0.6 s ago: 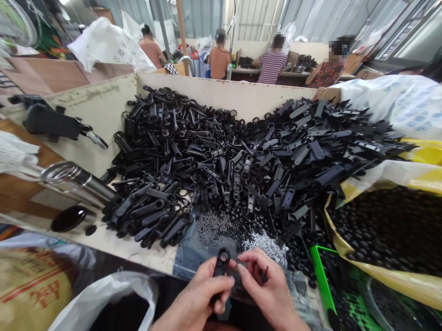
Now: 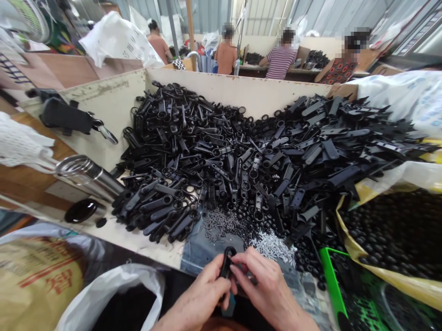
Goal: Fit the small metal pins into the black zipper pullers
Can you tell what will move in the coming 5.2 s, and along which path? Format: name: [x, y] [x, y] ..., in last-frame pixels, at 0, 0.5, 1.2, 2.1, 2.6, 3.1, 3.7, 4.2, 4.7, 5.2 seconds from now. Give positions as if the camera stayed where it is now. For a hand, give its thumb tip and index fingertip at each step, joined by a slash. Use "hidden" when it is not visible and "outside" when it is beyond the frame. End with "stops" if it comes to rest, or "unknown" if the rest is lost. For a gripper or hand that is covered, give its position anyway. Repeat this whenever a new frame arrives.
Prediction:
black zipper puller with ring end: [227, 264] [226, 262] [219, 255] [218, 257] [219, 256] [223, 242] [227, 256] [225, 245] [230, 254] [233, 257]
thin metal pin tool: [239, 267] [237, 269] hidden hidden hidden [284, 216] [238, 250] [241, 255] [254, 254] hidden
left hand: [226, 286]/[228, 260] [232, 266]/[233, 276] [226, 254]/[227, 261] [225, 253]/[226, 261] [225, 261]/[221, 254] [230, 242]/[227, 235] [222, 250]/[231, 234] [226, 249]/[232, 241] [231, 251]/[234, 248] [234, 259]/[238, 253]
right hand: [238, 263]/[232, 265] [237, 269]/[228, 271] [252, 267]/[243, 264] [241, 271]/[225, 258] [230, 274]/[225, 264] [283, 217]/[285, 218] [230, 259]/[232, 276] [229, 257]/[238, 275] [237, 254]/[240, 253] [234, 258]/[227, 260]

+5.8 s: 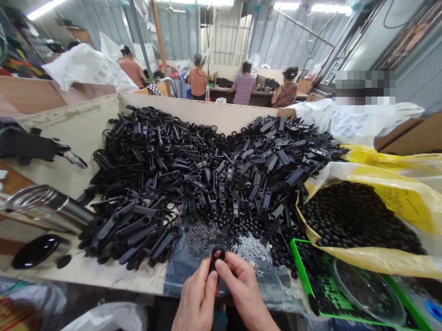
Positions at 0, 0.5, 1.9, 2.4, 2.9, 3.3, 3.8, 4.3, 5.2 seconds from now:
black zipper puller with ring end: [217, 261] [218, 265] [144, 243] [144, 230] [144, 232] stops
black zipper puller with ring end: hidden hidden hidden hidden [199, 199] [205, 261] [191, 271] [196, 262] [207, 274]
thin metal pin tool: hidden hidden [233, 225] [200, 201] [205, 204] [205, 210] [204, 216] [229, 223] [216, 266]
left hand: [219, 275]/[216, 259] [213, 278]/[217, 261] [153, 241]/[152, 231] [139, 234]/[138, 225] [153, 235]/[156, 227] [192, 241]/[215, 264] [201, 256]/[201, 240] [204, 257]/[203, 244] [218, 268]/[222, 263]
right hand: [216, 260]/[209, 265] [209, 271]/[207, 267] [221, 231]/[217, 228] [201, 212]/[202, 206] [207, 206]/[207, 208] [219, 276]/[219, 282] [204, 222]/[207, 219] [224, 225]/[219, 221] [221, 265]/[209, 261]

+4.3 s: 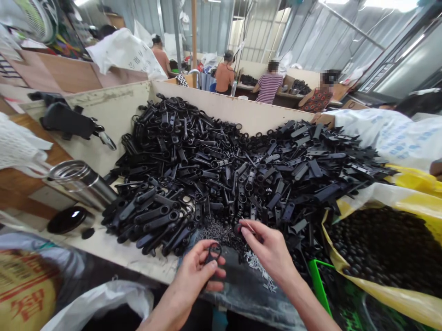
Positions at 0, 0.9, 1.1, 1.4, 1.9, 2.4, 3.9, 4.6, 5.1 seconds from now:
black zipper puller with ring end: [211, 260] [221, 275] [224, 288] [226, 302] [210, 280] [210, 279] [201, 260] [193, 265] [191, 267]
thin metal pin tool: [247, 227] [232, 270] [231, 269] [230, 268] [229, 267] hidden [220, 238] [231, 248] [221, 259]
left hand: [220, 258]/[217, 243] [233, 272]/[236, 267] [231, 291]/[237, 291] [231, 309]/[240, 298] [220, 289]/[219, 279] [220, 285]/[206, 269] [212, 256]/[212, 260] [208, 260]/[205, 267] [209, 258]/[204, 269]
right hand: [241, 228]/[236, 223] [238, 270]/[225, 263] [238, 286]/[226, 279] [236, 297]/[232, 272] [219, 265]/[211, 264] [215, 278]/[207, 268] [223, 247]/[220, 251] [231, 258]/[226, 261] [223, 261]/[220, 269]

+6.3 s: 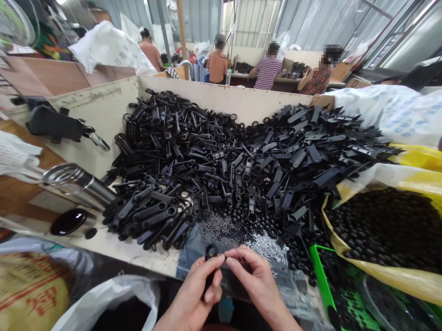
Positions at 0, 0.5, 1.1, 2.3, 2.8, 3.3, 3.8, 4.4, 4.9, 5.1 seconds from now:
black zipper puller with ring end: [209, 267] [215, 273] [222, 275] [215, 258] [213, 258] [213, 263] [211, 263] [211, 262] [210, 264] [212, 267]
thin metal pin tool: [237, 257] [236, 259] [234, 264] [222, 271] [219, 263] hidden hidden hidden hidden hidden
left hand: [224, 253]/[213, 267] [228, 257]/[225, 264] [232, 274]/[234, 265] [222, 258]/[222, 270] [217, 257]/[220, 263] [219, 260]/[219, 263] [216, 260]/[218, 265] [213, 263]/[213, 260] [214, 261]/[214, 260] [218, 267]/[215, 260]
right hand: [228, 258]/[225, 258] [235, 260]/[231, 258] [234, 265]/[230, 262] [230, 276]/[219, 259] [236, 272]/[218, 261] [232, 281]/[219, 268] [233, 275]/[217, 269] [227, 280]/[215, 268] [220, 294]/[216, 270] [224, 287]/[216, 277]

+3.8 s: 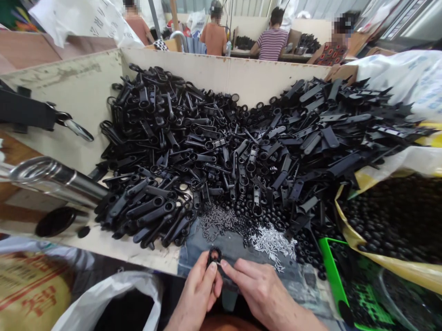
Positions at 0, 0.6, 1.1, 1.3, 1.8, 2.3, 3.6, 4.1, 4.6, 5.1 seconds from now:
black zipper puller with ring end: [213, 260] [213, 252] [213, 254] [218, 261] [232, 265] [224, 256] [224, 254] [222, 256] [242, 266] [250, 267]
left hand: [219, 258]/[221, 260] [216, 261]/[216, 254] [217, 259]/[217, 255] [221, 264]/[217, 255] [226, 245]/[225, 245] [221, 236]/[219, 227] [222, 241]/[225, 235] [221, 240]/[218, 231] [239, 258]/[235, 246] [238, 261]/[220, 224]
right hand: [238, 273]/[220, 267] [231, 280]/[218, 266] [224, 292]/[219, 267] [228, 285]/[219, 275] [289, 240]/[281, 241] [271, 192]/[279, 197] [229, 255]/[224, 250] [236, 260]/[228, 250] [237, 248]/[237, 253] [232, 257]/[226, 252]

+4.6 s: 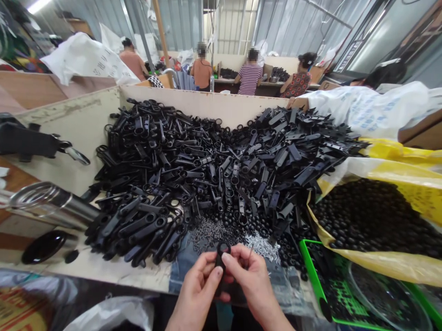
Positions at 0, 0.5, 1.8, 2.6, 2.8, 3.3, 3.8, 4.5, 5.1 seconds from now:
black zipper puller with ring end: [221, 262] [224, 260] [225, 269] [130, 225] [128, 225] [142, 229] stops
black zipper puller with ring end: hidden hidden hidden hidden [194, 206] [223, 280] [207, 265] [202, 274] [201, 270]
thin metal pin tool: hidden hidden hidden [191, 200] [192, 199] [208, 212] [222, 224] [253, 201] [235, 193]
left hand: [224, 263]/[223, 255] [224, 266]/[208, 235] [216, 271]/[194, 235] [124, 217]/[135, 202] [125, 221]/[131, 206] [228, 269]/[231, 255] [217, 266]/[212, 242] [214, 254]/[216, 245] [204, 251]/[213, 243]
right hand: [223, 255]/[225, 262] [217, 262]/[214, 261] [214, 269]/[218, 279] [193, 205]/[187, 199] [196, 197]/[190, 195] [229, 257]/[228, 266] [227, 223]/[225, 225] [248, 198]/[245, 200] [235, 198]/[236, 201]

